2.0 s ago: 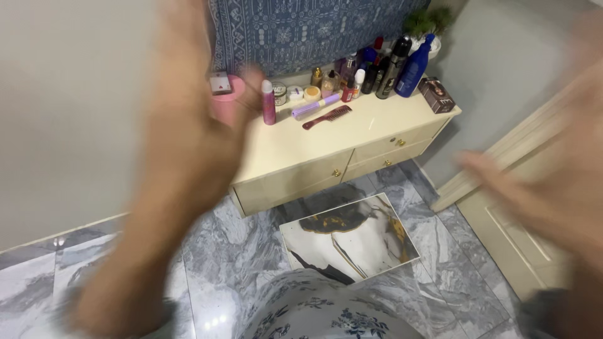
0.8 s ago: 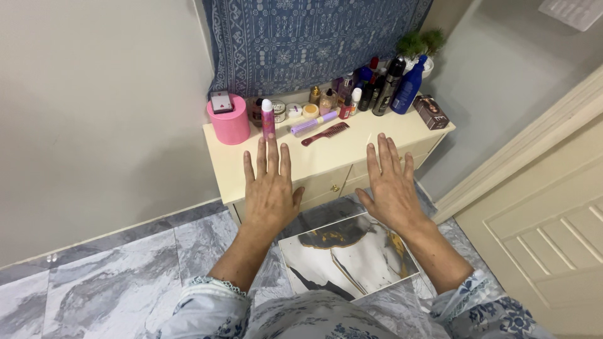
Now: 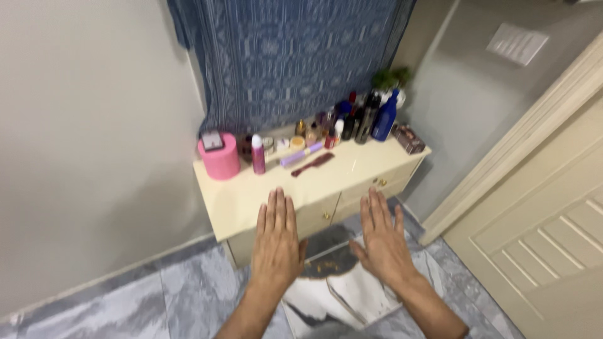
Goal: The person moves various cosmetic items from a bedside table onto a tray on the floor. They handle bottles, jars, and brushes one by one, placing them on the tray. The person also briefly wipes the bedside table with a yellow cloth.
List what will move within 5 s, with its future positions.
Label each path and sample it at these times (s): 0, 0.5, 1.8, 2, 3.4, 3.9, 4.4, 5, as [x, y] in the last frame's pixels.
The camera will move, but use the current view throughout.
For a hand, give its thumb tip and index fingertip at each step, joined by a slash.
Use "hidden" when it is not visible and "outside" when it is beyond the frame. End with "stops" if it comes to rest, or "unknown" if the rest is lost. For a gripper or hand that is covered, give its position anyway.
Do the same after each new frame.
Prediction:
left hand: [305, 242]/[286, 197] [312, 246]/[292, 198] [349, 197]/[347, 197] [351, 191]/[348, 191] [365, 245]/[349, 200] [319, 305]/[296, 261] outside unknown
right hand: [353, 243]/[366, 194] [352, 238]/[361, 189] [394, 222]/[411, 180] [400, 200]/[405, 175] [398, 228]/[412, 183] [337, 268]/[338, 220] outside outside

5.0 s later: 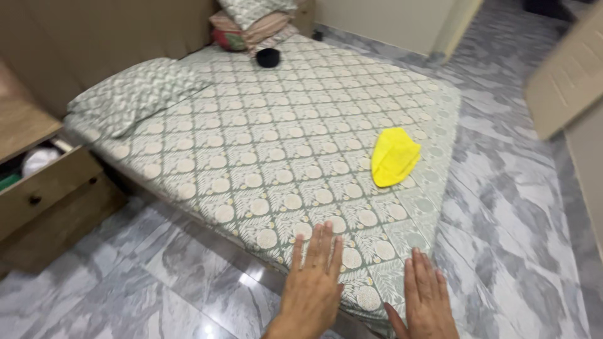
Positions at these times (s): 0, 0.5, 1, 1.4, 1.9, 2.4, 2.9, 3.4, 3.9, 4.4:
yellow cloth: [394, 156] [394, 156] [394, 156] [394, 156] [389, 171] [384, 166] [278, 231] [270, 333] outside outside
left hand: [344, 285]/[337, 235] [268, 252]/[261, 215] [255, 225]/[249, 209] [250, 254]/[244, 237] [249, 277]/[247, 274] [253, 259]/[249, 249] [287, 247]/[292, 214] [244, 320]/[243, 315] outside outside
right hand: [386, 304]/[411, 260] [334, 251]/[336, 216] [333, 209]/[334, 189] [356, 200]/[359, 187] [370, 204]/[375, 203] [361, 194]/[376, 186] [297, 244]/[297, 252] [309, 310]/[311, 300] outside outside

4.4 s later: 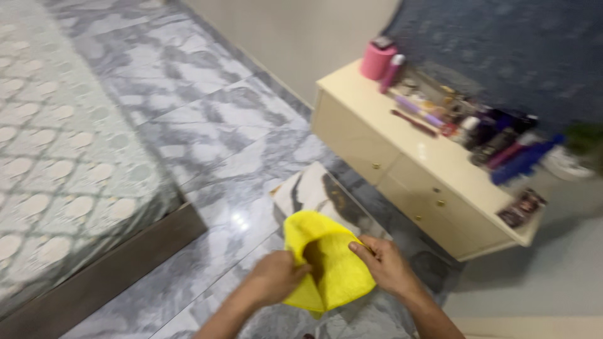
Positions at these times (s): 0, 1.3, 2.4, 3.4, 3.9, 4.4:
yellow cloth: [325, 262] [375, 264] [437, 225] [437, 209] [487, 229] [508, 246]
brown hair dye box: [521, 208] [521, 208] [521, 208] [526, 209] [530, 233] [531, 226]
left hand: [308, 267]/[290, 274] [310, 277]/[300, 269] [393, 197]/[390, 192] [422, 222]/[413, 214] [477, 236]/[466, 220] [504, 244]/[501, 232]
right hand: [350, 247]/[357, 256] [427, 303]/[421, 270] [492, 281]/[482, 287] [498, 212]/[515, 212] [514, 242]/[542, 246] [512, 245]/[539, 218]

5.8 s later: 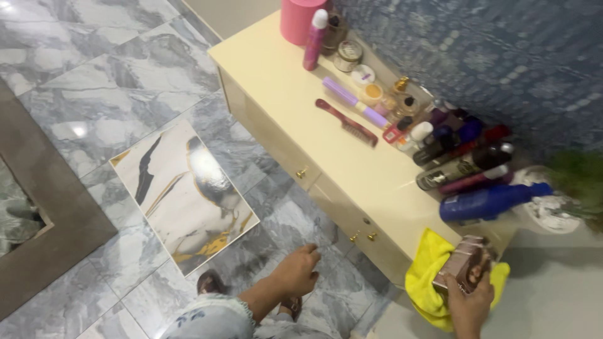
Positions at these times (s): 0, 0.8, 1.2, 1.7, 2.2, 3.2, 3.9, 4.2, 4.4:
yellow cloth: [438, 278] [441, 268] [453, 262] [450, 263] hidden hidden hidden hidden hidden
brown hair dye box: [465, 266] [496, 270] [492, 275] [291, 249] [213, 246] hidden [212, 234] stops
pink spray can with white cap: [315, 40] [315, 40] [315, 40] [315, 40] [315, 40] [315, 40] [245, 70] [153, 132] [139, 154]
left hand: [313, 275]/[315, 260] [441, 310]/[445, 300] [455, 279]/[459, 278] [266, 261]/[264, 247] [190, 279]/[185, 255] [240, 163]/[241, 124] [222, 163]/[219, 131] [185, 170]/[173, 140] [161, 188]/[147, 159]
right hand: [447, 274]/[489, 266] [474, 278]/[496, 280] [472, 281]/[505, 290] [319, 281]/[310, 241] [232, 247]/[223, 238] [306, 99]/[321, 68] [265, 80]/[258, 65] [182, 138]/[168, 131] [171, 157]/[154, 150]

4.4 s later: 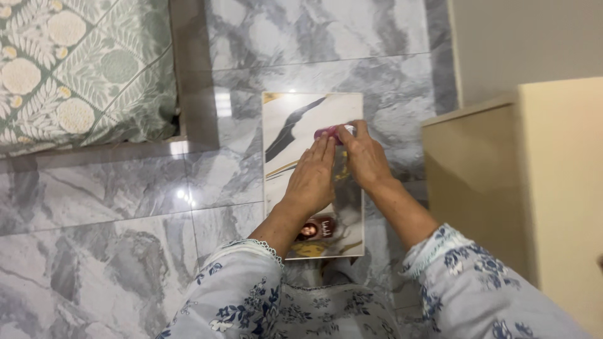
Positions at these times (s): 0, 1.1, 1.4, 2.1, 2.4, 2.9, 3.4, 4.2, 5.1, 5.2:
pink spray can with white cap: [332, 134] [288, 110] [289, 110] [295, 109] stops
dark red hairbrush: outside outside outside outside outside [565, 261] [563, 258] [542, 239] [398, 208] [377, 209]
purple round hairbrush: outside outside outside outside outside outside outside [578, 246] [424, 207] [398, 206]
left hand: [325, 179]/[329, 136] [268, 180]/[269, 142] [269, 180]/[272, 140] [285, 184]/[295, 145] [360, 209]/[382, 170] [470, 236]/[506, 218] [471, 236]/[502, 219] [484, 241]/[495, 234] [345, 228]/[351, 210] [323, 232]/[331, 212]
right hand: [351, 147]/[337, 127] [297, 119]/[281, 108] [297, 119]/[282, 105] [321, 158]/[298, 119] [421, 215]/[419, 169] [548, 278]/[552, 277] [544, 267]/[553, 268] [518, 263]/[536, 243] [393, 235]/[405, 215] [375, 235]/[384, 216]

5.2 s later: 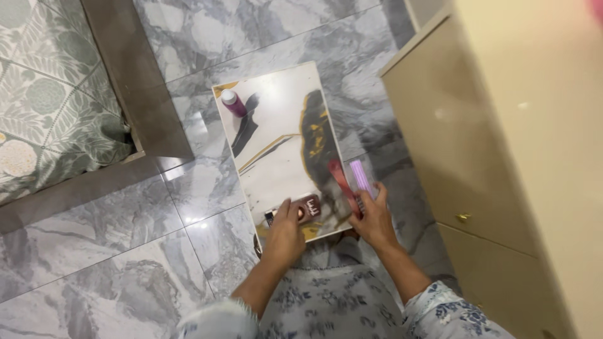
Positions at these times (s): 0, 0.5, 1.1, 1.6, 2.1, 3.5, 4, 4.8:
dark red hairbrush: [345, 188] [320, 185] [305, 191] stops
purple round hairbrush: [363, 182] [331, 188] [322, 202] stops
small jar with yellow lid: hidden hidden hidden hidden [595, 130] [317, 147] [250, 108] [264, 88]
small white jar with purple label: outside outside outside outside outside [305, 147] [245, 112] [248, 104]
left hand: [295, 228]/[298, 205] [285, 240]/[288, 215] [316, 219]/[325, 189] [399, 193]/[428, 157] [417, 187]/[441, 156] [286, 211]/[283, 180] [243, 207]/[237, 178] [256, 196]/[252, 167]
right hand: [353, 214]/[357, 193] [327, 211]/[327, 197] [347, 207]/[344, 190] [541, 158]/[584, 144] [556, 149]/[583, 137] [317, 165]/[326, 129] [258, 121]/[260, 95] [283, 113]/[284, 77]

